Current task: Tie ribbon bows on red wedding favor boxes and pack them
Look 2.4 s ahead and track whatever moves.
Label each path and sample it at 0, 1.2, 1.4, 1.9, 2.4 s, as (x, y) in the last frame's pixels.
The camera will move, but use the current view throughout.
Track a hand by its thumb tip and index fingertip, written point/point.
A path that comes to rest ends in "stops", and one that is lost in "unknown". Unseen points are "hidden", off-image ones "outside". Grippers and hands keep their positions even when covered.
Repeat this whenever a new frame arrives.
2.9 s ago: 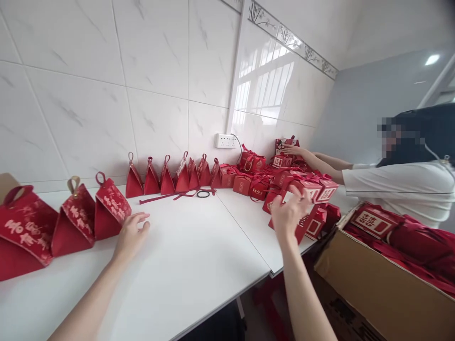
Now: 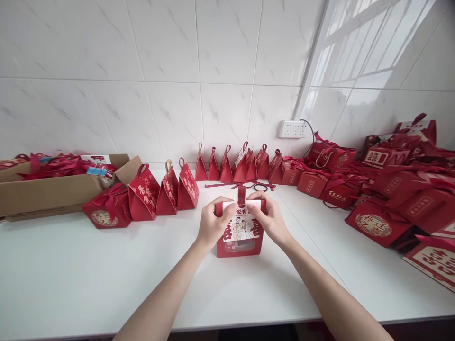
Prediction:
red favor box with window: (240, 231) (231, 218) (240, 197) (254, 192) (259, 198)
white illustrated wedding card: (240, 223) (228, 202) (239, 179) (260, 171) (267, 174)
dark red strap handle: (242, 195) (215, 179) (237, 156) (264, 138) (271, 134)
bunch of red wrapped candies: (238, 246) (233, 232) (240, 210) (251, 214) (254, 225)
left hand: (237, 203)/(235, 207) (218, 190)/(216, 193) (215, 192)/(218, 185) (234, 232)/(226, 185) (241, 254)/(221, 191)
right hand: (246, 202)/(249, 204) (240, 209)/(239, 196) (256, 188)/(253, 185) (276, 189)/(274, 180) (291, 197)/(276, 185)

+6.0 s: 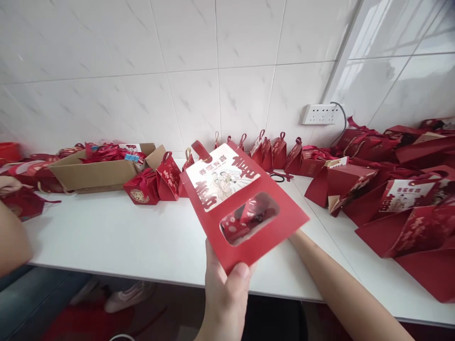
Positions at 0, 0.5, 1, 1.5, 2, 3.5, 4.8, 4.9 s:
red favor box with window: (242, 207) (246, 217) (249, 215) (254, 222) (266, 270) (250, 308) (256, 311) (256, 311)
white illustrated wedding card: (222, 176) (225, 194) (228, 193) (229, 198) (266, 259) (244, 279) (249, 286) (249, 287)
dark red strap handle: (201, 152) (231, 184) (243, 197) (254, 210) (266, 223) (253, 231) (256, 232) (257, 233)
bunch of red wrapped candies: (245, 220) (247, 220) (249, 221) (251, 221) (272, 296) hidden hidden hidden
left hand: (244, 256)/(228, 217) (221, 230)/(245, 217) (226, 221)/(242, 214) (259, 254)/(264, 229) (245, 299)/(248, 255) (248, 249)/(251, 244) (247, 244)/(251, 242) (248, 244)/(251, 244)

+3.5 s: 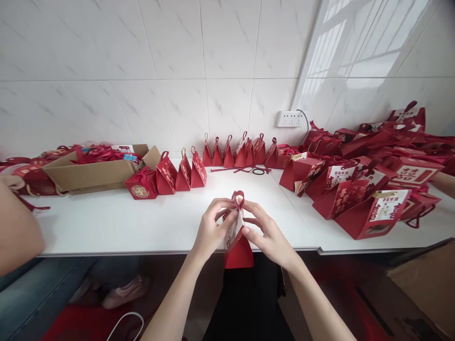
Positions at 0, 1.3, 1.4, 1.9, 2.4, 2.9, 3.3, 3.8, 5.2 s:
red favor box with window: (238, 242) (242, 244) (242, 244) (241, 244) (242, 245) (243, 245) (243, 239) (244, 229) (246, 226)
white illustrated wedding card: (234, 227) (237, 232) (237, 233) (236, 232) (238, 231) (240, 231) (237, 224) (242, 216) (247, 215)
dark red strap handle: (238, 199) (240, 200) (241, 201) (240, 202) (242, 203) (244, 204) (246, 206) (249, 202) (261, 174)
left hand: (236, 211)/(238, 209) (235, 209)/(238, 208) (236, 210)/(237, 209) (235, 208)/(235, 206) (235, 210)/(236, 211) (235, 210)/(238, 211) (245, 220)/(227, 195) (243, 217)/(228, 205) (239, 200)/(235, 205)
right hand: (241, 227)/(235, 201) (247, 222)/(233, 205) (247, 222)/(233, 205) (247, 222)/(233, 205) (248, 221)/(233, 204) (248, 220)/(234, 202) (252, 216)/(236, 203) (250, 204)/(246, 197) (255, 172)/(256, 174)

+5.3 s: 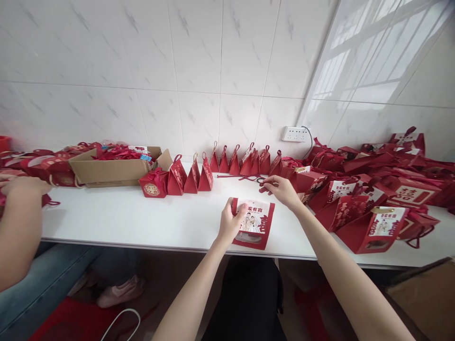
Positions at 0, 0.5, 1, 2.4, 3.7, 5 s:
red favor box with window: (252, 227) (250, 226) (245, 224) (237, 227) (255, 248) (245, 241)
white illustrated wedding card: (254, 217) (251, 217) (252, 198) (284, 209) stops
dark red strap handle: (266, 186) hidden hidden hidden (265, 206) (265, 206)
bunch of red wrapped candies: hidden hidden hidden hidden (251, 242) (235, 241)
left hand: (247, 203)/(242, 208) (241, 201)/(242, 208) (226, 202)/(232, 209) (249, 246)/(211, 219) (267, 276)/(240, 253) (263, 263)/(230, 247)
right hand: (260, 182)/(262, 184) (251, 228)/(247, 202) (261, 201)/(260, 207) (263, 214)/(251, 215) (272, 268)/(252, 217) (269, 230)/(253, 224)

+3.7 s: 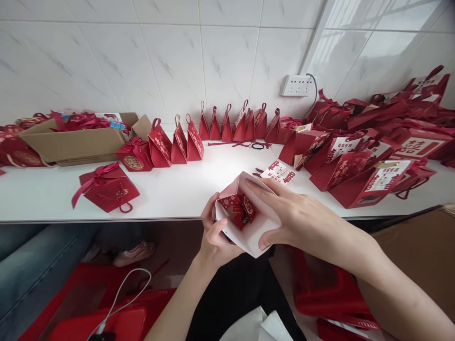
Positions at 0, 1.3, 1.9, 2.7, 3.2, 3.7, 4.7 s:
red favor box with window: (245, 214) (234, 208) (211, 169) (214, 144) (228, 181) (239, 192) (255, 192)
bunch of red wrapped candies: (239, 209) (222, 210) (215, 193) (205, 166) stops
left hand: (258, 238)/(228, 221) (255, 227)/(219, 216) (179, 173)/(197, 172) (195, 155)/(215, 148) (208, 168)/(220, 167) (211, 175)/(238, 179) (185, 181)/(178, 167)
right hand: (263, 231)/(241, 183) (261, 195)/(242, 191) (237, 186)/(241, 167) (249, 188)/(251, 177) (262, 194)/(270, 170) (265, 195)/(254, 178) (298, 159)/(283, 156)

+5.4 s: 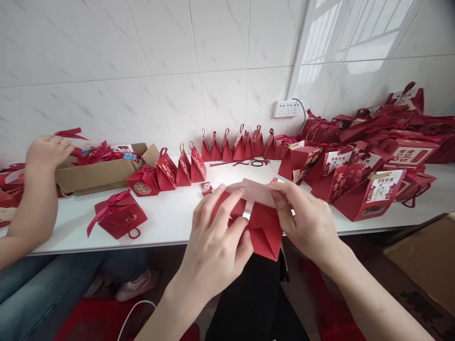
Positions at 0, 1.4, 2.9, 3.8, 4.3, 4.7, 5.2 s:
red favor box with window: (256, 220) (247, 228) (241, 219) (241, 220) (235, 215) (238, 231) (239, 262)
left hand: (244, 232)/(249, 225) (256, 253)/(241, 229) (229, 229)/(242, 221) (227, 232)/(242, 224) (231, 228)/(198, 195) (233, 245)/(218, 202) (215, 242)/(252, 238)
right hand: (275, 192)/(266, 192) (248, 208)/(242, 193) (252, 221)/(226, 205) (250, 217)/(226, 191) (247, 210)/(239, 178) (254, 244)/(263, 198) (256, 313)/(239, 308)

